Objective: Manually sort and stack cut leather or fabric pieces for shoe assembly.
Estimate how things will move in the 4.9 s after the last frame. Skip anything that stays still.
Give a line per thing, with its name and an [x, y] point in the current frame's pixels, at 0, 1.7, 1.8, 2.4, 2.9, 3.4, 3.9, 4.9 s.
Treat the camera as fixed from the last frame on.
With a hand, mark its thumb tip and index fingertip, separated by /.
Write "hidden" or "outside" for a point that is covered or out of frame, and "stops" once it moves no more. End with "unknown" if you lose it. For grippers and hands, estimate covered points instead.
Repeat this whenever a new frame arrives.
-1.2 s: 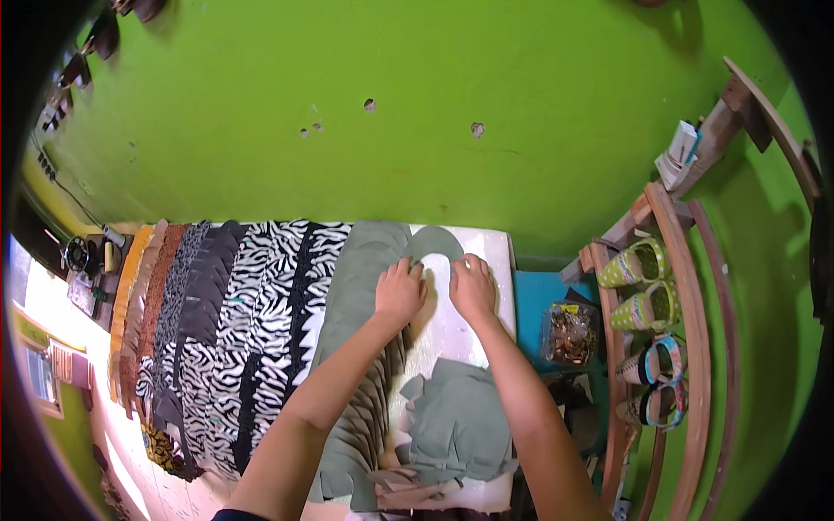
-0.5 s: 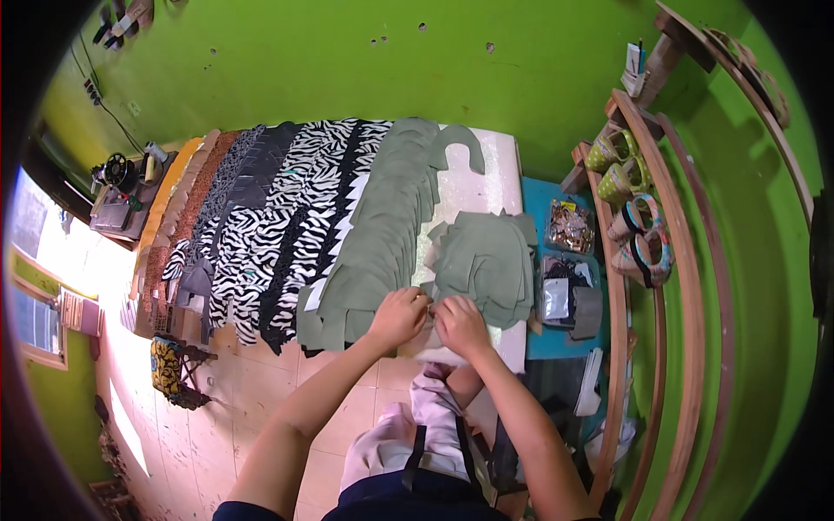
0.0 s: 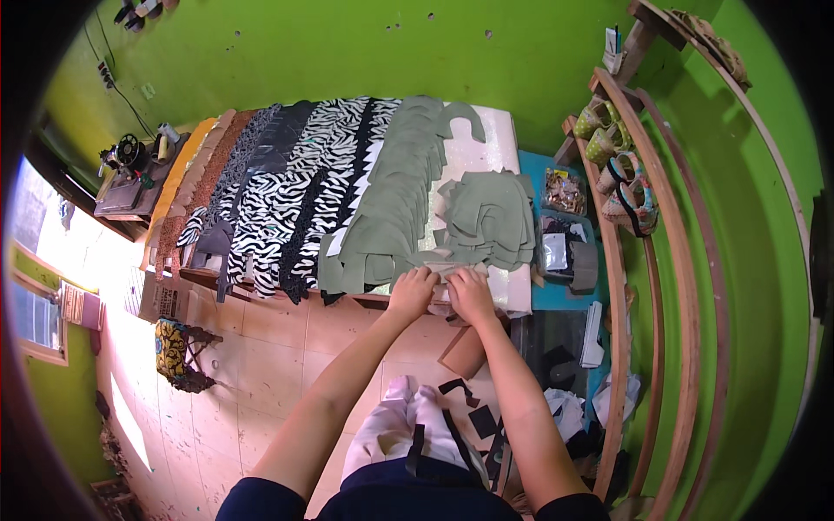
small green leather piece: [440, 271] [459, 118] stops
left hand: [430, 293]/[436, 279] [445, 127]/[439, 131] [445, 127]/[439, 130] [450, 135]/[449, 119] [453, 142]/[451, 128] [452, 140]/[450, 124] [466, 186]/[468, 177] [462, 214]/[465, 210]
right hand: [450, 287]/[450, 277] [472, 130]/[479, 135] [472, 130]/[479, 135] [463, 132]/[469, 121] [457, 140]/[467, 129] [461, 138]/[464, 126] [490, 165]/[487, 159] [501, 215]/[526, 186]

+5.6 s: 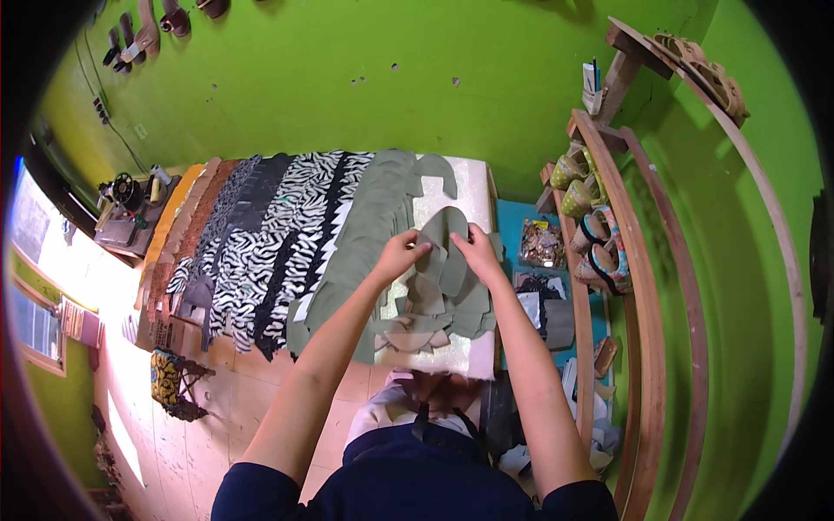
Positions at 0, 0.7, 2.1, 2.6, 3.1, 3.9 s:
green U-shaped shoe upper: [444, 225] [431, 175] stops
small green leather piece: hidden hidden hidden [408, 338] [391, 322] [420, 207]
left hand: [427, 247]/[425, 245] [411, 191]/[402, 183] [401, 321]/[404, 313] [396, 342]/[403, 330] [382, 315]/[380, 313] [405, 217]/[401, 220]
right hand: [451, 236]/[453, 230] [456, 187]/[452, 183] [411, 327]/[409, 316] [412, 347]/[414, 333] [409, 314]/[409, 309] [433, 214]/[439, 210]

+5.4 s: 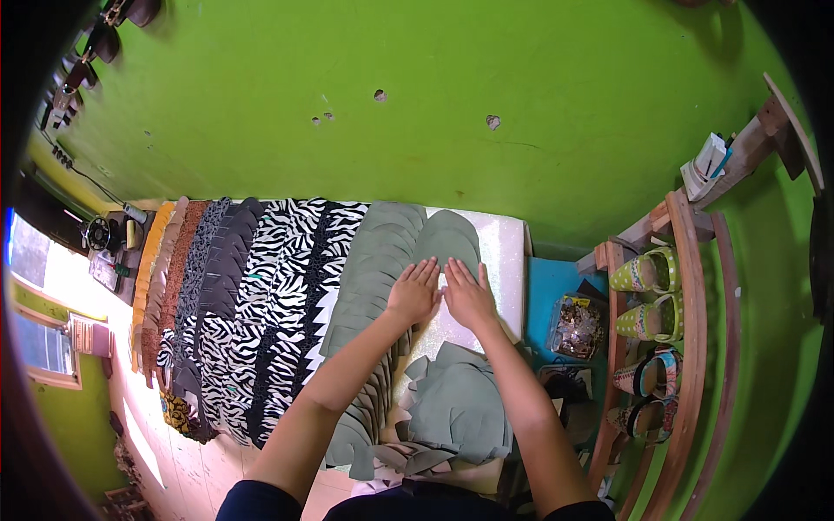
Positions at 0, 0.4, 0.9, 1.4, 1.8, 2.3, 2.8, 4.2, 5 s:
green U-shaped shoe upper: [459, 378] [459, 378] [459, 378] [466, 390] [463, 400] [457, 411] [456, 416] [453, 440] [449, 427]
tan-backed leather piece: hidden hidden hidden hidden hidden [408, 401] [402, 394] [372, 405] [372, 405]
left hand: [439, 290]/[438, 263] [439, 295]/[435, 268] [432, 292]/[436, 269] [448, 372]/[446, 358] [445, 378]/[447, 366] [418, 385]/[415, 377] [393, 369]/[390, 366] [399, 436]/[400, 418] [401, 409]/[419, 401]
right hand: [446, 288]/[449, 266] [450, 296]/[459, 270] [457, 289]/[459, 266] [458, 361]/[464, 353] [462, 371]/[469, 365] [462, 384]/[464, 378] [454, 397]/[453, 385] [483, 436]/[487, 426] [487, 416]/[492, 402]

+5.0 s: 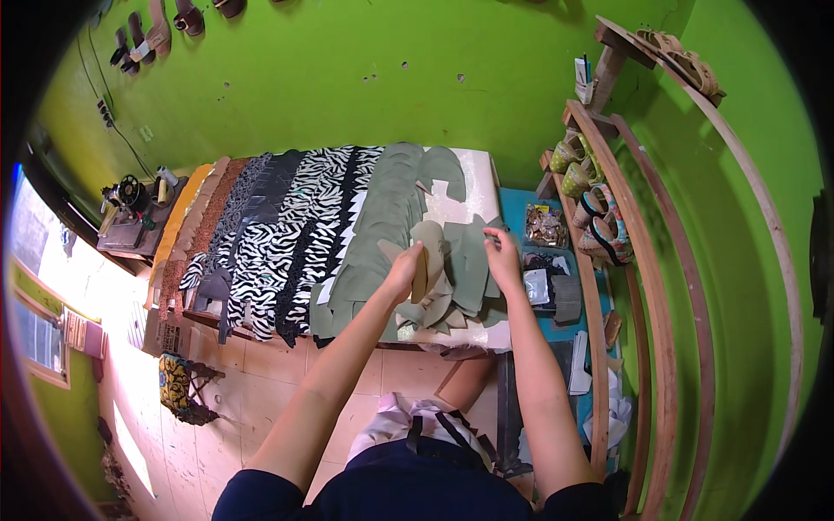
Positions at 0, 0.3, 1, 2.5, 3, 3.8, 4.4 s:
green U-shaped shoe upper: [455, 244] [433, 245] [442, 264] [440, 165] [437, 181] stops
left hand: [418, 241]/[429, 249] [421, 243]/[436, 249] [416, 247]/[433, 248] [423, 175]/[424, 180] [415, 196]/[412, 194] [427, 212]/[423, 202] [426, 325]/[426, 297]
right hand: [481, 239]/[482, 229] [431, 263]/[442, 241] [448, 252]/[464, 233] [455, 188]/[452, 183] [457, 204]/[460, 198] [439, 205]/[442, 199] [433, 317]/[432, 299]

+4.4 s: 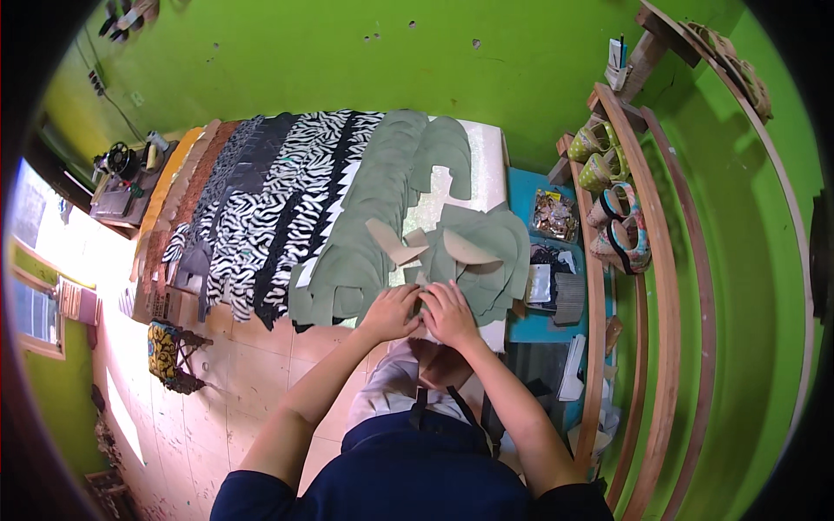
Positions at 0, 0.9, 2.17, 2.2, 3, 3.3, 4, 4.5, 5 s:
small green leather piece: hidden [400, 237] [378, 238] [376, 238] [376, 241] [374, 233] [406, 219] [436, 178] [440, 172]
left hand: [416, 316]/[418, 287] [395, 244]/[384, 228] [366, 249]/[365, 229] [367, 250]/[365, 228] [367, 253]/[369, 233] [376, 240]/[377, 229] [394, 222]/[391, 222] [421, 179]/[416, 191] [426, 174]/[417, 181]
right hand: [424, 310]/[425, 290] [419, 240]/[422, 233] [380, 257]/[389, 241] [379, 253]/[387, 241] [400, 243]/[413, 217] [377, 244]/[382, 225] [420, 220]/[410, 222] [449, 185]/[450, 185] [453, 181]/[459, 183]

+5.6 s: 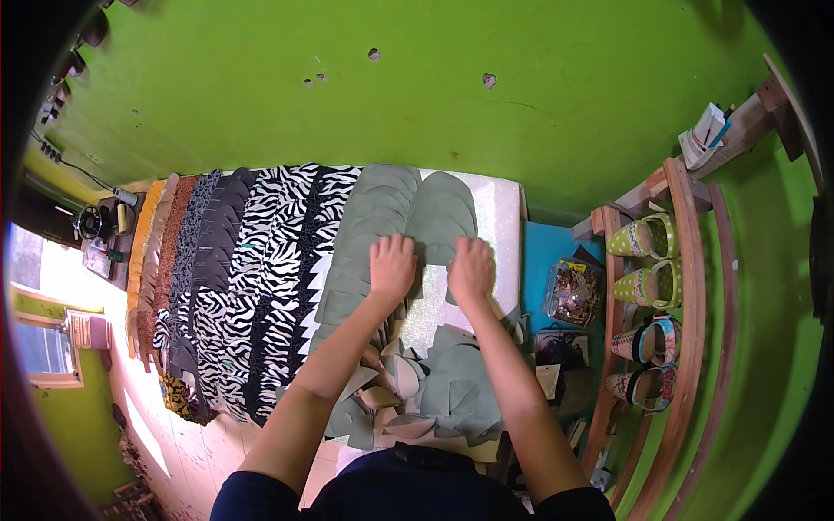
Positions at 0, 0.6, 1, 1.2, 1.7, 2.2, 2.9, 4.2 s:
green U-shaped shoe upper: [461, 362] [461, 362] [461, 362] [457, 375] [443, 381] [422, 401] [428, 265] [437, 269]
left hand: [413, 262]/[407, 249] [427, 278]/[426, 252] [453, 352]/[449, 333] [453, 368]/[444, 355] [431, 366]/[424, 357] [402, 384]/[398, 374] [405, 284]/[406, 275] [377, 401]/[374, 369]
right hand: [451, 260]/[454, 246] [430, 277]/[436, 247] [460, 326]/[460, 320] [455, 352]/[458, 344] [450, 368]/[446, 352] [450, 390]/[451, 377] [466, 288]/[459, 278] [389, 378]/[396, 367]

